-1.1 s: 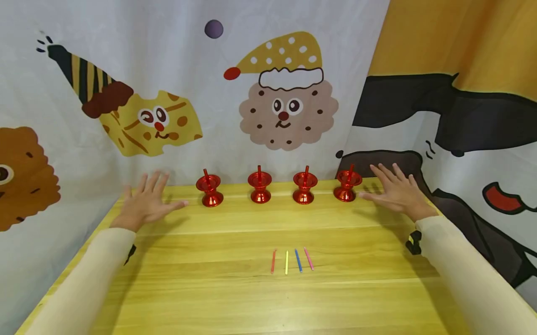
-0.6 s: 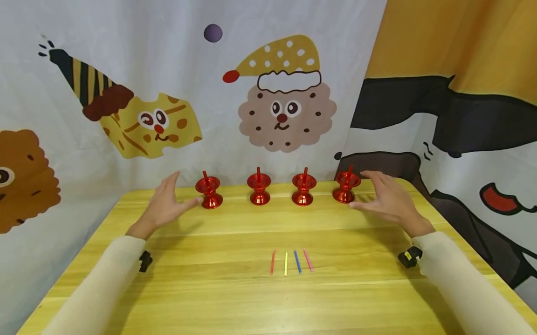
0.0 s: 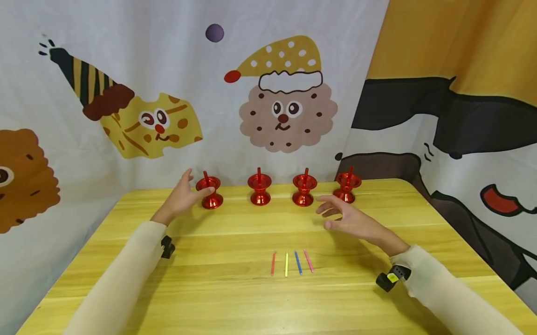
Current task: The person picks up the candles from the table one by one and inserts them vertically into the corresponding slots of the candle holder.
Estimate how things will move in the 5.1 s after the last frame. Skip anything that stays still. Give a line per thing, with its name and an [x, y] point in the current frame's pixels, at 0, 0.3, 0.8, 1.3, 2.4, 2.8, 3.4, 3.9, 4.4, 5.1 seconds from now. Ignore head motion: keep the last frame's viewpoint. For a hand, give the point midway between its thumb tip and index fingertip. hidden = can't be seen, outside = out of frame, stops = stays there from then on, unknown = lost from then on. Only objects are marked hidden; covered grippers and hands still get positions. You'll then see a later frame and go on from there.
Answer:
red metal candle holder: [211, 192] [211, 192] [211, 192] [210, 191] [213, 198] [215, 202] [214, 207] [216, 212] [220, 213] [222, 214]
pink candle: [309, 262] [309, 262] [309, 262] [308, 261] [308, 259] [306, 259] [307, 258] [294, 242] [269, 221] [238, 192]
left hand: [202, 177] [201, 177] [205, 179] [209, 180] [216, 188] [217, 193] [216, 197] [220, 204] [225, 206] [227, 207]
right hand: [319, 211] [311, 231] [311, 256] [311, 261] [311, 267] [312, 266] [313, 265] [297, 248] [273, 229] [238, 198]

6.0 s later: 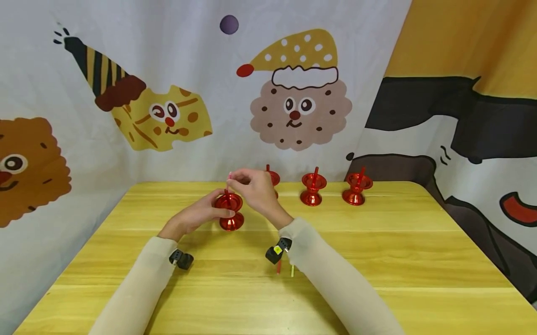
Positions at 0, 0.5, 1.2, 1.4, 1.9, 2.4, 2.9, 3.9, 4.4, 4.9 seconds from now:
left hand: [234, 204] [235, 203] [235, 202] [235, 201] [235, 202] [234, 203] [233, 201] [250, 177] [269, 185] [268, 177]
right hand: [228, 181] [226, 184] [225, 184] [224, 185] [232, 189] [277, 209] [307, 227] [311, 243] [311, 261] [308, 265]

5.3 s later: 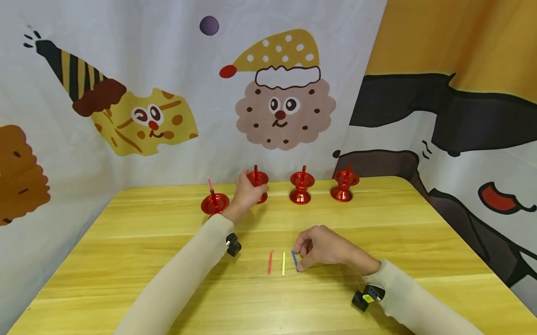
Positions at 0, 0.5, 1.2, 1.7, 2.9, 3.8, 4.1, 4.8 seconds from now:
red metal candle holder: [258, 186] [258, 187] [257, 188] [256, 195] [256, 206] [254, 210] stops
blue candle: [295, 261] [295, 260] [297, 259] [294, 262] [293, 265] [295, 248] [289, 228] [262, 193]
left hand: [258, 177] [259, 177] [257, 178] [257, 184] [257, 195] stops
right hand: [298, 264] [298, 264] [300, 265] [302, 267] [303, 268] [303, 257] [296, 238] [265, 203]

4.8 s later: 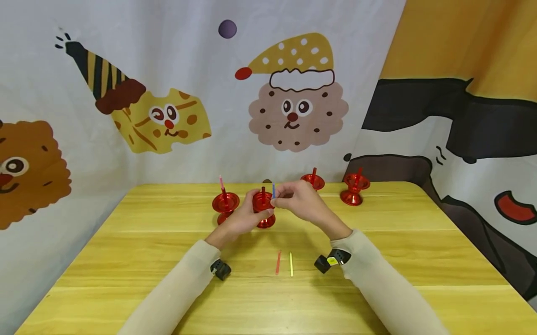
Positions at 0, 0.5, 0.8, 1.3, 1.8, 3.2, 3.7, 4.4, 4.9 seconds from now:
blue candle: [274, 193] [272, 180] [272, 177] [269, 179] [264, 183] stops
left hand: [266, 199] [266, 199] [266, 199] [266, 199] [267, 199] [268, 199] [263, 198] [261, 203] [283, 216]
right hand: [275, 203] [272, 189] [271, 186] [267, 184] [264, 186] [263, 183] [270, 182] [291, 203] [295, 252]

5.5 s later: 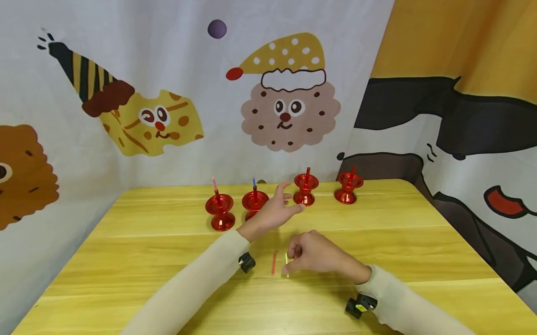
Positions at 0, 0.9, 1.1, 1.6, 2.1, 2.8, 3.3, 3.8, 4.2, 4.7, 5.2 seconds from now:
red metal candle holder: [305, 189] [305, 188] [305, 188] [306, 188] [306, 189] [304, 196] [302, 201] [301, 204] stops
yellow candle: [287, 263] [288, 262] [289, 263] [287, 266] [288, 265] [289, 266] [288, 265] [288, 266] [290, 267] [303, 239] [313, 219]
left hand: [298, 193] [304, 182] [304, 182] [306, 177] [306, 179] [304, 187] [302, 191] [300, 195] stops
right hand: [289, 268] [292, 270] [293, 270] [296, 271] [296, 271] [297, 272] [296, 271] [297, 271] [302, 269] [313, 246] [317, 228]

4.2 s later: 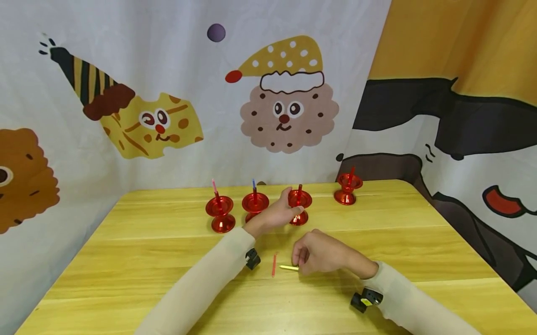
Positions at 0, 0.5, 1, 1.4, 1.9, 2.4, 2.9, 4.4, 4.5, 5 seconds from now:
yellow candle: [290, 268] [303, 240] [312, 220] [310, 190] [305, 177] [301, 179] stops
right hand: [302, 270] [313, 247] [316, 229] [310, 200] [305, 185] [301, 186] [301, 186] [299, 181] stops

